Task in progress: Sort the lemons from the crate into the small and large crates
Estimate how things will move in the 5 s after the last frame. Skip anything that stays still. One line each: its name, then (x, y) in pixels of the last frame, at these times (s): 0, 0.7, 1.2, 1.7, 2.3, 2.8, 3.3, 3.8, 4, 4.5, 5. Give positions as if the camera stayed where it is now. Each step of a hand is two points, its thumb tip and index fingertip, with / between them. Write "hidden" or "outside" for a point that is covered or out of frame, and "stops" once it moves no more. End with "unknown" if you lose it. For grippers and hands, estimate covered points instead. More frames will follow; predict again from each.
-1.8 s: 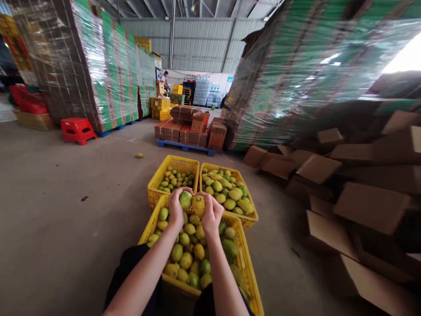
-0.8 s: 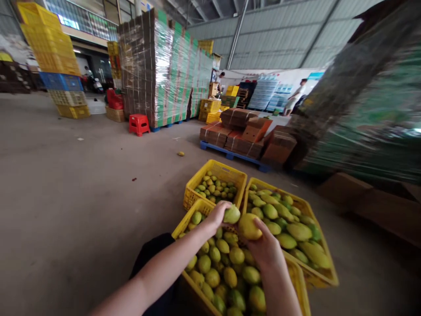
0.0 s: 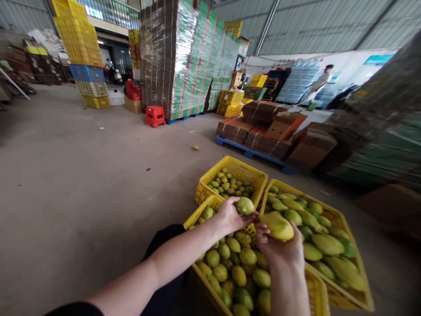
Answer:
small green lemon: (244, 206) (255, 204) (259, 210) (259, 207) (260, 215) (268, 222) (277, 228) (274, 227) (276, 229) (278, 229) (271, 229)
smooth yellow lemon: (277, 226) (271, 226) (291, 231) (296, 227) (277, 226) (268, 222) (259, 218) (250, 213) (250, 214) (250, 212) (239, 206)
left hand: (238, 198)/(249, 202) (251, 198)/(250, 198) (250, 193)/(269, 215) (266, 225)/(258, 198) (262, 212)/(264, 214) (251, 206)/(256, 205) unknown
right hand: (284, 222)/(270, 215) (279, 220)/(270, 218) (312, 226)/(284, 222) (281, 224)/(310, 221) (278, 225)/(277, 213) unknown

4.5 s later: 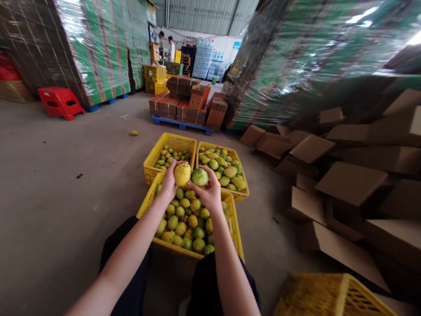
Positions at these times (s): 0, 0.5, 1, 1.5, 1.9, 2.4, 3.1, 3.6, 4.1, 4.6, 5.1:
small green lemon: (200, 177) (198, 179) (197, 176) (188, 175) (181, 174) (174, 173) (174, 172) (172, 170) (178, 175) (179, 175) (180, 180)
smooth yellow lemon: (182, 174) (177, 173) (174, 173) (180, 179) (183, 179) (196, 174) (189, 179) (188, 179) (194, 184) (202, 180) (208, 186)
left hand: (176, 156)/(184, 162) (171, 166)/(177, 164) (171, 166)/(180, 162) (178, 167)/(187, 163) (173, 166)/(182, 164) (171, 168)/(174, 161) (172, 161)/(176, 164) (166, 158)/(176, 161) (174, 160)/(178, 164) (177, 162)/(183, 166) (177, 169)/(182, 164)
right hand: (188, 182)/(198, 168) (200, 169)/(198, 175) (190, 176)/(199, 169) (190, 174)/(187, 168) (174, 182)/(183, 172) (190, 174)/(194, 171) (181, 185)/(190, 170) (178, 183)/(189, 171) (195, 172)/(190, 175) (206, 172)/(201, 169) (216, 176)/(208, 173)

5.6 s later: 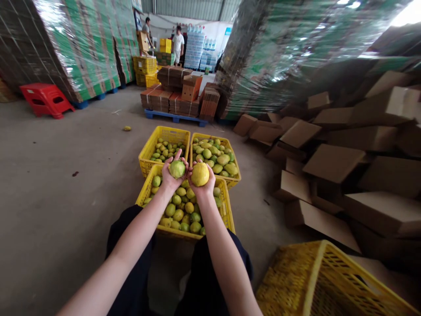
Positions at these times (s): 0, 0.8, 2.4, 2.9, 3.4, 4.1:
smooth yellow lemon: (200, 175) (199, 174) (240, 189) (213, 198) (240, 142) hidden
right hand: (204, 163)/(200, 161) (203, 164)/(201, 162) (243, 182)/(237, 178) (214, 191)/(210, 191) (240, 141)/(242, 139) (231, 171)/(232, 177)

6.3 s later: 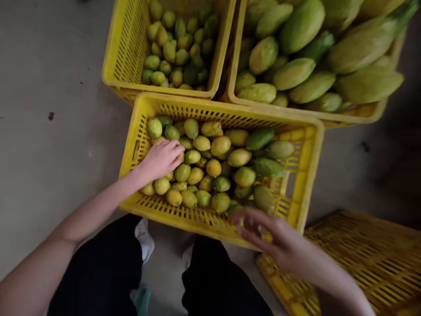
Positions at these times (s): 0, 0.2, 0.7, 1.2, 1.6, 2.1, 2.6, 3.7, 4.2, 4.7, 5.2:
large bumpy yellow lemon: hidden hidden hidden hidden hidden (217, 157) (222, 160) (229, 123) (233, 141) (226, 146) (226, 145)
small yellow-green lemon: hidden hidden hidden hidden hidden hidden hidden (194, 101) (199, 123) (199, 131) (199, 132)
left hand: (179, 154)/(181, 154) (189, 151)/(194, 153) (191, 159)/(195, 159) (188, 174)/(184, 167) (189, 179)/(185, 171) (177, 170)/(173, 160) (186, 155)/(186, 149) (197, 99)/(204, 106) (201, 146)/(202, 110) (199, 143)/(205, 121) (199, 143)/(208, 122)
right hand: (230, 231)/(227, 226) (199, 186)/(197, 181) (195, 183)/(189, 162) (195, 181)/(190, 163) (198, 181)/(192, 162) (207, 171)/(225, 149) (234, 146)/(216, 151) (228, 139)/(232, 125) (215, 152)/(241, 131) (211, 154)/(238, 133) (213, 154)/(236, 133)

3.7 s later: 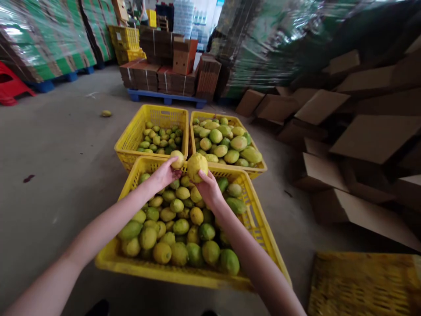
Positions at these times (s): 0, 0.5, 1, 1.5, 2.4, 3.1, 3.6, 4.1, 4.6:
large bumpy yellow lemon: (197, 168) (202, 181) (199, 184) (199, 184) (197, 187) (202, 179) (200, 178) (195, 193) (194, 194)
small yellow-green lemon: (176, 160) (180, 171) (181, 176) (181, 176) (179, 184) (183, 176) (183, 176) (178, 190) (173, 184)
left hand: (178, 158)/(182, 164) (183, 185)/(181, 164) (182, 184)/(184, 169) (181, 184)/(186, 170) (178, 172)/(186, 181) (183, 177)/(181, 169) (179, 169)/(180, 170) (181, 176)/(184, 180) (174, 172)/(178, 177)
right hand: (198, 174)/(199, 170) (193, 188)/(205, 176) (191, 191)/(204, 175) (191, 192)/(202, 175) (202, 177)/(195, 180) (194, 188)/(211, 175) (201, 183)/(204, 172) (196, 183)/(193, 183) (201, 179)/(192, 183)

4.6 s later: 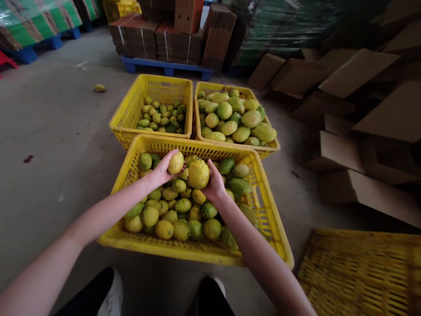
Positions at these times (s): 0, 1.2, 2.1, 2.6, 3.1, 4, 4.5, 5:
large bumpy yellow lemon: (199, 174) (199, 169) (204, 161) (207, 158) (201, 162) (207, 159) (198, 169) (199, 170)
small yellow-green lemon: (176, 163) (177, 158) (182, 156) (187, 156) (179, 156) (162, 155) (160, 154) (169, 161)
left hand: (177, 150)/(181, 155) (172, 153)/(186, 160) (192, 167)/(186, 148) (191, 168)/(188, 146) unknown
right hand: (206, 157)/(196, 162) (206, 161)/(192, 166) (197, 169)/(212, 154) (200, 166)/(215, 151) (195, 155)/(199, 153) (219, 143)/(206, 148) (212, 151)/(200, 154) (217, 149)/(202, 157)

